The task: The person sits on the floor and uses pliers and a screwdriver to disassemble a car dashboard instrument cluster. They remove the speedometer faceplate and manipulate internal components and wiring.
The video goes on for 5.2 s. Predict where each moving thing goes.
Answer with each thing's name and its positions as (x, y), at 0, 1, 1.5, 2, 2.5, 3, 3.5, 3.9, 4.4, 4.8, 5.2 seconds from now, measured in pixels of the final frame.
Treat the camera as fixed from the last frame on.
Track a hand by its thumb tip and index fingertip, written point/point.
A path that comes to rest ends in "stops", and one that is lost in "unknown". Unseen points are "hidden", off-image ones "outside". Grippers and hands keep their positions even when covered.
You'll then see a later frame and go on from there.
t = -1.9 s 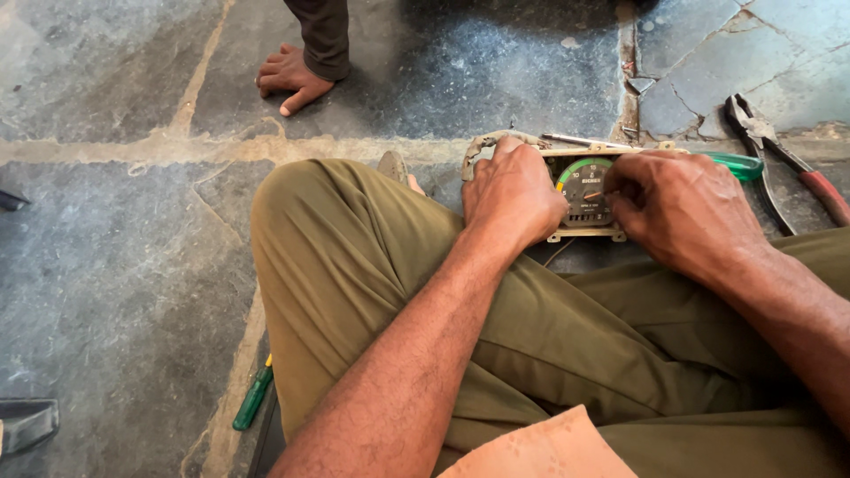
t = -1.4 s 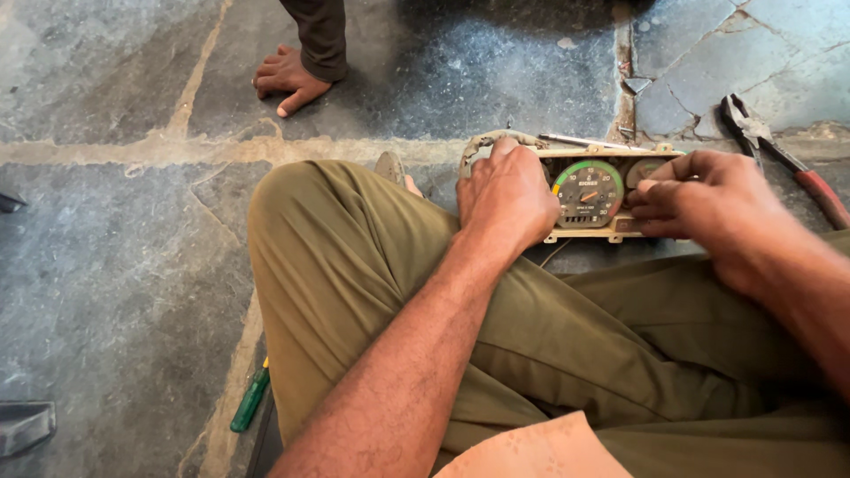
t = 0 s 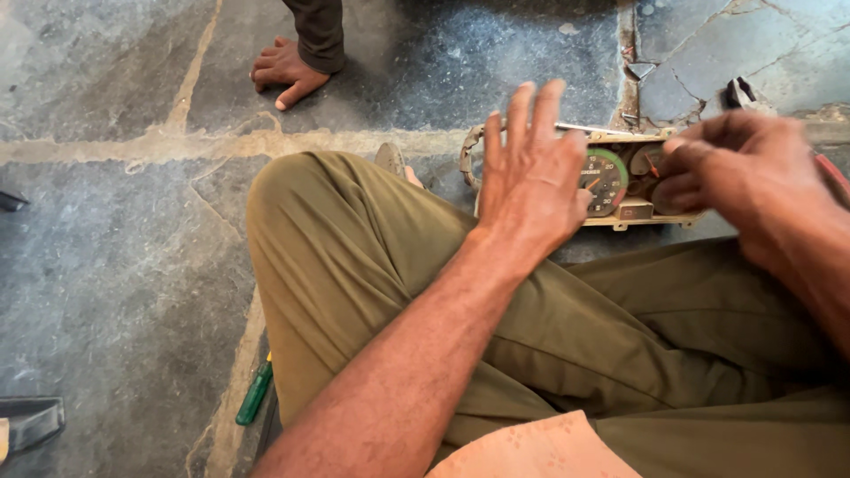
green screwdriver with yellow-sleeved shaft: (258, 388) (258, 388) (258, 388) (258, 388) (258, 388) (258, 388) (258, 388) (250, 348) (236, 269) (216, 157) (671, 68)
left hand: (579, 193)/(564, 159) (603, 185)/(598, 185) (607, 180)/(617, 177) (589, 181)/(603, 171) (591, 185)/(600, 175) (605, 199)/(591, 137) (271, 297)/(246, 283) (293, 335)/(278, 314) (280, 375)/(268, 358) (137, 113)/(121, 88) (635, 32)/(637, 34)
right hand: (673, 144)/(679, 147) (617, 87)/(628, 75) (668, 136)/(678, 121) (686, 135)/(697, 125) (679, 136)/(697, 124) (676, 128)/(688, 139) (697, 135)/(716, 119) (704, 135)/(714, 118) (699, 133)/(709, 119) (651, 137)/(638, 129) (728, 63)/(676, 78)

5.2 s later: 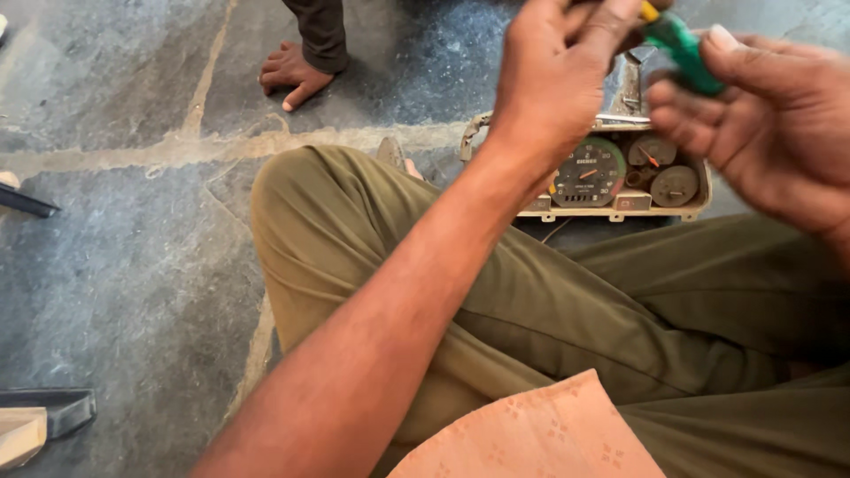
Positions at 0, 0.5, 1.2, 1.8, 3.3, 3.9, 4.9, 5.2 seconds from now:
beige dashboard instrument cluster: (595, 173) (596, 161) (611, 167) (615, 162) stops
green screwdriver with yellow-sleeved shaft: (671, 36) (689, 103) (705, 160) (651, 202) (670, 191) (663, 192) (647, 189) (651, 183)
round speedometer faceplate with green arc: (588, 173) (595, 158) (600, 167) (605, 157) stops
left hand: (630, 0)/(635, 4) (569, 121)/(560, 117) (580, 109)/(567, 134) (585, 105)/(567, 132) (581, 106)/(563, 141) (583, 108)/(564, 134) stops

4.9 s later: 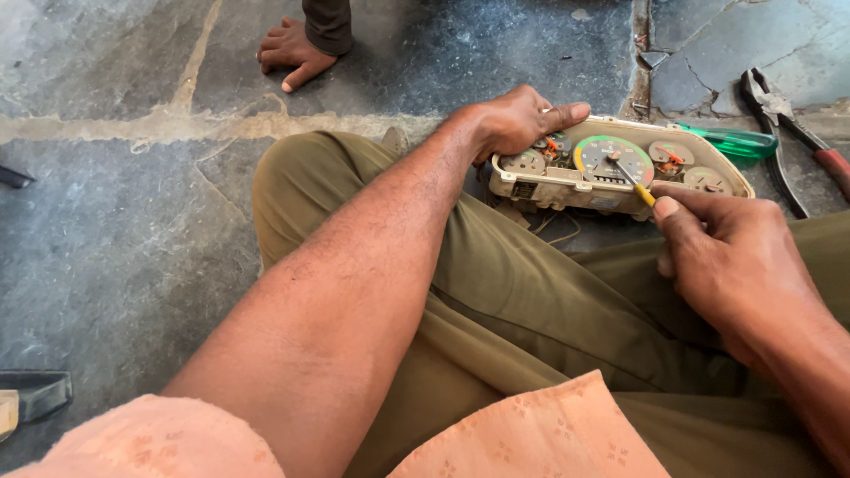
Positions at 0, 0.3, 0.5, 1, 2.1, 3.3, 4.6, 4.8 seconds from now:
beige dashboard instrument cluster: (619, 165) (617, 163) (619, 164) (619, 164) (623, 155) (604, 141) (610, 138) (611, 137)
green screwdriver with yellow-sleeved shaft: (645, 195) (652, 189) (651, 184) (650, 185) (639, 169) (710, 183) stops
round speedometer faceplate with green arc: (612, 161) (614, 159) (615, 157) (616, 157) (613, 149) (610, 138) (723, 92) (733, 93)
left hand: (590, 113)/(566, 141) (590, 113)/(565, 139) (590, 112)/(564, 137) (591, 112)/(564, 136) (589, 108)/(563, 128) (591, 85)/(549, 121) (585, 87)/(542, 124) (581, 84)/(538, 123)
right hand: (661, 204)/(659, 191) (658, 220)/(664, 192) (654, 210)/(655, 182) (659, 212)/(655, 183) (647, 204)/(645, 175) (651, 141)/(644, 159) (791, 96)/(789, 102) (797, 79)/(774, 89)

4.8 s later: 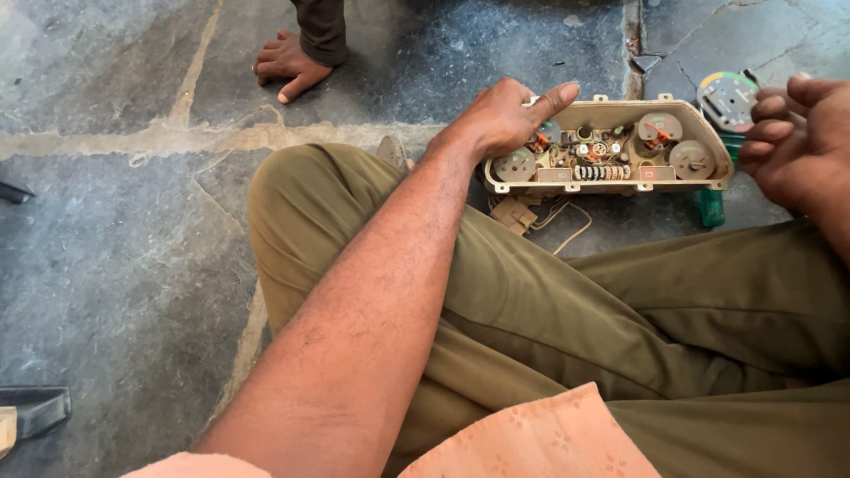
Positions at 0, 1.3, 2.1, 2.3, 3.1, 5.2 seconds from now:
beige dashboard instrument cluster: (608, 145) (642, 50) (699, 38) (632, 54) (581, 120) (582, 126)
round speedometer faceplate with green arc: (730, 101) (750, 115) stops
left hand: (578, 93)/(536, 131) (653, 34)/(603, 1) (703, 84)/(703, 21) (574, 6)/(549, 4) (546, 70)/(536, 73) (538, 60)/(523, 91)
right hand: (795, 85)/(772, 96) (752, 104)/(686, 114) (786, 86)/(718, 77) (757, 85)/(677, 90) (743, 119)/(738, 109) (710, 85)/(718, 81)

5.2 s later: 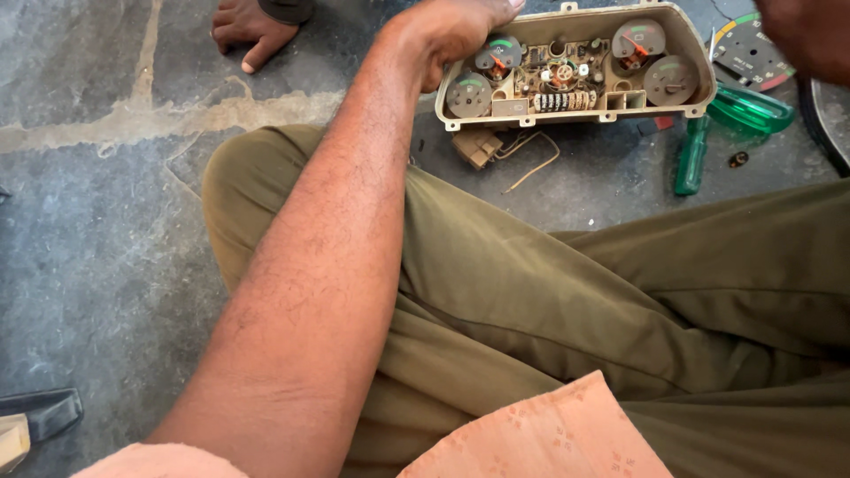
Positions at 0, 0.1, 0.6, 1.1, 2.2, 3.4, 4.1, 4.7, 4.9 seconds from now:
beige dashboard instrument cluster: (575, 69) (576, 70) (601, 77) (598, 90) (611, 102) (626, 102) (621, 103) (626, 103) (631, 101)
left hand: outside/(506, 36) outside/(506, 35) (560, 4)/(550, 23) (566, 9)/(554, 55) (576, 24)/(567, 53) (586, 31)/(578, 69) (591, 20)/(581, 64) (594, 24)/(588, 57) (594, 22)/(578, 64)
right hand: (721, 2)/outside (683, 6)/(689, 10) (577, 98)/(604, 111) (616, 87)/(594, 88) (606, 94)/(582, 75) (585, 120)/(604, 69) (582, 117)/(597, 76) (573, 117)/(591, 87) (570, 122)/(592, 92)

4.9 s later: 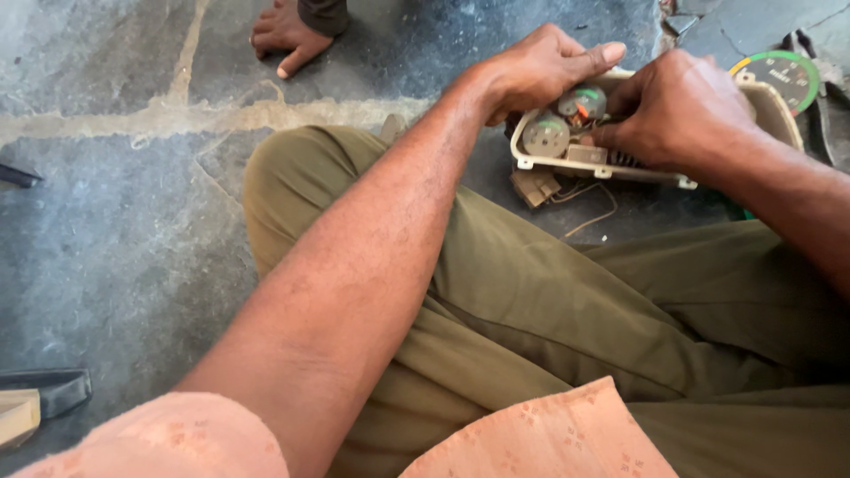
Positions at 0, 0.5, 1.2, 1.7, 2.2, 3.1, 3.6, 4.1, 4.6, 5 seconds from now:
beige dashboard instrument cluster: (651, 125) (653, 124) (656, 126) (649, 128) (638, 120) (632, 129) (626, 113) (625, 112) (622, 116) (628, 110)
left hand: (620, 52)/(601, 90) (626, 46)/(610, 89) (633, 47)/(573, 102) (632, 50)/(568, 101) (621, 43)/(565, 96) (627, 42)/(589, 22) (584, 138)/(606, 71) (587, 96)/(579, 87) (593, 74)/(563, 93) (605, 112)/(608, 42)
right hand: (592, 142)/(613, 116) (596, 141)/(609, 113) (596, 133)/(610, 107) (603, 123)/(619, 108) (626, 103)/(628, 100) (752, 201)/(782, 71) (708, 177)/(745, 70) (705, 175)/(729, 53) (697, 188)/(726, 47) (685, 191)/(709, 35)

